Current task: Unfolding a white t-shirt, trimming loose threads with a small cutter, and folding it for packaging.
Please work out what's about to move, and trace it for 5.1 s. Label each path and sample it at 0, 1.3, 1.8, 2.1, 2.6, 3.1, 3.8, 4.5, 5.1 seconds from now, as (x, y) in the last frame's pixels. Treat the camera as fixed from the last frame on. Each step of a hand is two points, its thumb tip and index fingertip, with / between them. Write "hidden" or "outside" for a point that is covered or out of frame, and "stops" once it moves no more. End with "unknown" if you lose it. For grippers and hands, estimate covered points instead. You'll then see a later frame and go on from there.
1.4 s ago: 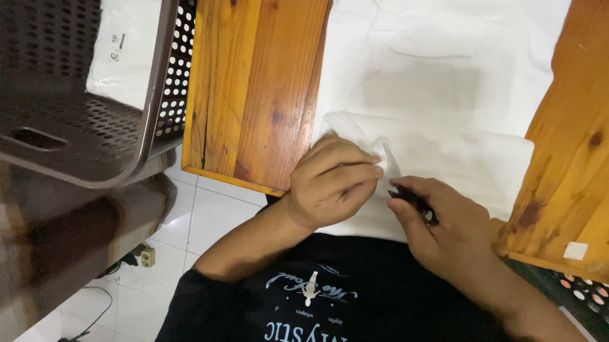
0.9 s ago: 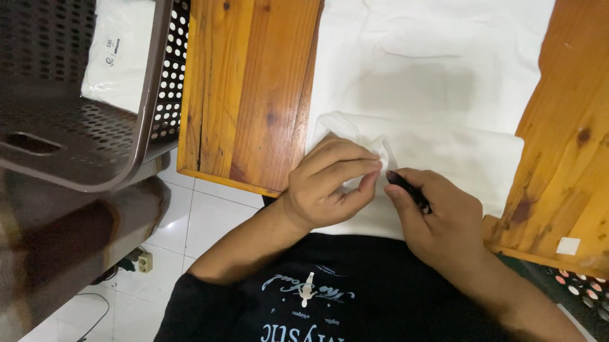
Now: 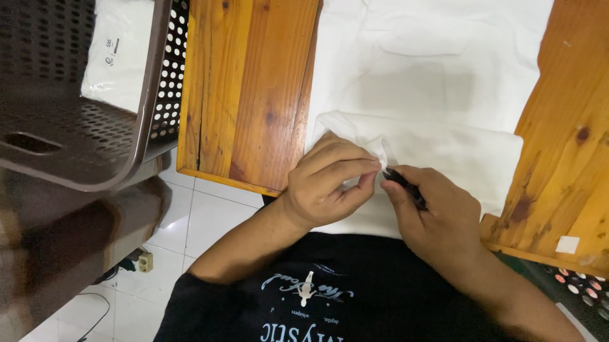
black thread snips: (406, 186) (405, 185) (405, 184) (404, 183) (409, 183) (449, 185) (407, 180) stops
right hand: (389, 186)/(396, 168) (389, 182)/(393, 165) (388, 174)/(396, 167) (389, 175)/(397, 167) (392, 171)/(400, 167) (421, 184)/(425, 150) (396, 175)/(399, 168) (390, 172)/(397, 167) (392, 176)/(404, 163)

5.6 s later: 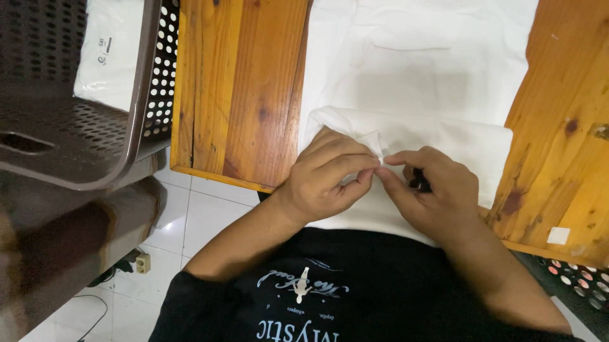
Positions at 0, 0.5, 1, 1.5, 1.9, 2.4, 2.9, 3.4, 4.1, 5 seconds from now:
black thread snips: (419, 181) (426, 176) (413, 174) (398, 172) (396, 172) (395, 173) (393, 172) (393, 173) (439, 159) (441, 167)
left hand: (373, 160)/(379, 165) (372, 157)/(380, 162) (370, 156)/(372, 156) (370, 157)/(375, 158) (372, 160)/(373, 162) (373, 160)/(375, 163) (374, 162)/(376, 164) (373, 163)/(375, 165) (371, 161)/(372, 158) (324, 120)/(316, 103)
right hand: (380, 169)/(391, 161) (391, 161)/(394, 159) (396, 175)/(406, 154) (386, 168)/(389, 155) (383, 167)/(387, 159) (385, 165)/(389, 158) (385, 166)/(389, 158) (386, 165)/(388, 158) (432, 153)/(440, 146) (406, 158)/(406, 146)

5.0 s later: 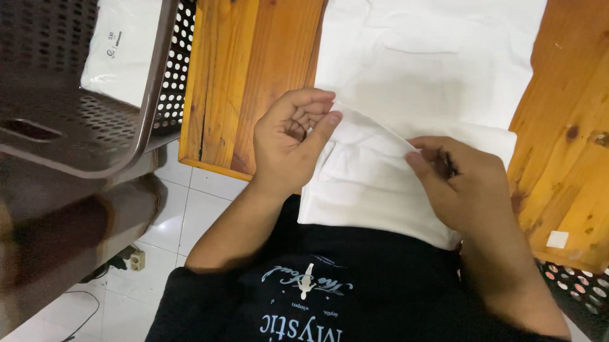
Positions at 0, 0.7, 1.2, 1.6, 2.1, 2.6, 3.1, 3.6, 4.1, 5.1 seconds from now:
white t-shirt: (417, 109) (411, 116) (419, 123) (416, 124) (406, 108) (405, 101) (401, 109) (400, 110) (401, 114) (404, 111)
black thread snips: (447, 166) (475, 134) (485, 148) (508, 195) (534, 192) (537, 189) (537, 199) (536, 199) (521, 200) (540, 188)
left hand: (337, 115)/(329, 98) (318, 133)/(331, 124) (337, 167)/(348, 151) (391, 183)/(406, 169) (444, 170)/(461, 161) (430, 165)/(442, 169) (436, 185)/(435, 182) (411, 197)/(422, 177) (438, 197)/(443, 183) (471, 176)/(472, 174)
right hand: (413, 156)/(414, 145) (437, 125)/(438, 121) (444, 162)/(450, 142) (478, 190)/(479, 183) (489, 187)/(502, 163) (495, 182)/(503, 163) (481, 191)/(502, 170) (497, 183)/(506, 178) (473, 187)/(489, 172) (511, 176)/(508, 170)

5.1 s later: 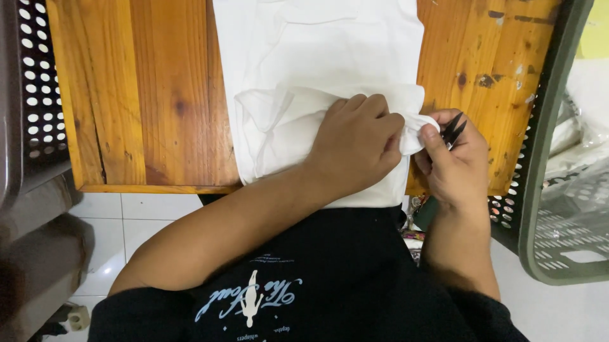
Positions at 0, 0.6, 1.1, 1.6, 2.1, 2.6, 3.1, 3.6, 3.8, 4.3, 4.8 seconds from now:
white t-shirt: (322, 85) (322, 85) (320, 87) (323, 86) (328, 96) (331, 94) (333, 75) (334, 50) (331, 52) (364, 48) (332, 62)
black thread snips: (451, 134) (457, 136) (456, 134) (455, 133) (441, 148) (444, 160) (443, 151) (443, 44) (428, 53) (451, 152) (484, 101)
left hand: (393, 135)/(394, 134) (401, 143)/(399, 141) (396, 139)/(394, 140) (372, 138)/(376, 144) (296, 142)/(289, 96) (270, 169)/(263, 98) (261, 155)/(271, 135) (278, 157)/(276, 128) (252, 166)/(251, 135) (193, 40)/(208, 70) (166, 35)/(167, 23)
right hand: (426, 128)/(423, 124) (424, 129)/(443, 99) (426, 128)/(439, 102) (426, 124)/(436, 105) (399, 169)/(416, 130) (415, 155)/(425, 144) (393, 173)/(418, 142) (406, 51)/(435, 24) (397, 63)/(411, 60) (414, 145)/(432, 138) (463, 90)/(476, 85)

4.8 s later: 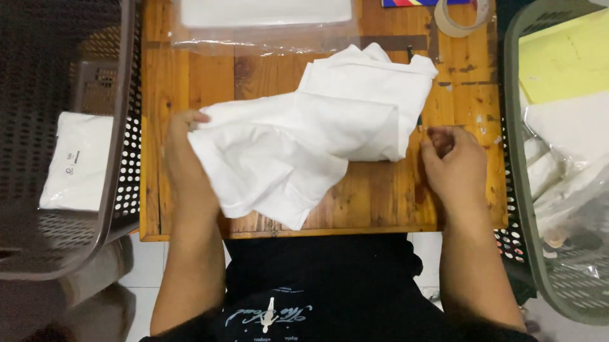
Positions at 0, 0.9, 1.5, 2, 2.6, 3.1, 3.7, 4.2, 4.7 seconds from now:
white t-shirt: (309, 133) (318, 147) (321, 159) (345, 138) (367, 143) (337, 146) (329, 141) (335, 137) (350, 148)
black thread snips: (443, 147) (412, 151) (388, 155) (525, 154) (425, 175) (357, 190) (285, 128) (304, 161) (408, 214)
dark green pencil: (429, 44) (436, 38) (425, 30) stops
left hand: (206, 131)/(207, 124) (361, 195)/(367, 192) (308, 178)/(299, 158) (193, 171)/(191, 164) (233, 169)/(195, 142) (214, 199)/(192, 187) (253, 181)/(258, 171) (245, 196)/(243, 184) (191, 137)/(193, 122)
right hand: (424, 141)/(434, 136) (456, 80)/(463, 81) (362, 179)/(381, 138) (474, 155)/(499, 119) (468, 152)/(498, 147) (337, 206)/(332, 182) (275, 145)/(249, 107) (301, 174)/(292, 160) (399, 224)/(391, 216)

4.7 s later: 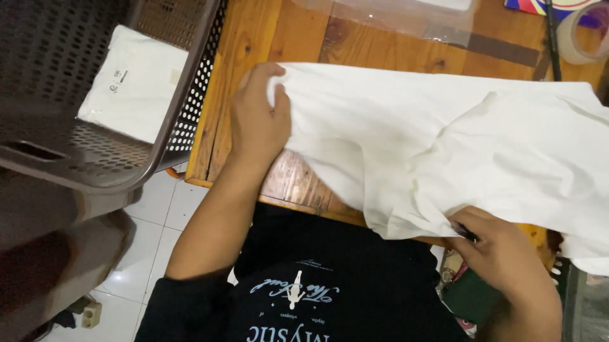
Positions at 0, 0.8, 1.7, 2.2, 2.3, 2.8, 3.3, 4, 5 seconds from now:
white t-shirt: (438, 147) (454, 149) (454, 151) (458, 154) (455, 154) (444, 156) (431, 154) (421, 153) (427, 145)
black thread snips: (463, 231) (463, 221) (525, 237) (514, 248) (523, 250) (540, 256) (557, 257) (562, 236) (494, 196)
left hand: (275, 88)/(282, 72) (379, 187)/(371, 171) (447, 214)/(443, 179) (458, 236)/(478, 210) (448, 238)/(470, 212) (423, 242)/(447, 221) (416, 246)/(443, 226) (391, 228)/(424, 201) (366, 191)/(387, 160)
right hand: (450, 238)/(442, 227) (438, 224)/(456, 192) (512, 227)/(493, 211) (490, 239)/(479, 229) (495, 240)/(483, 230) (515, 246)/(498, 258) (529, 242)/(517, 262) (538, 210)/(541, 208) (460, 181)/(462, 182)

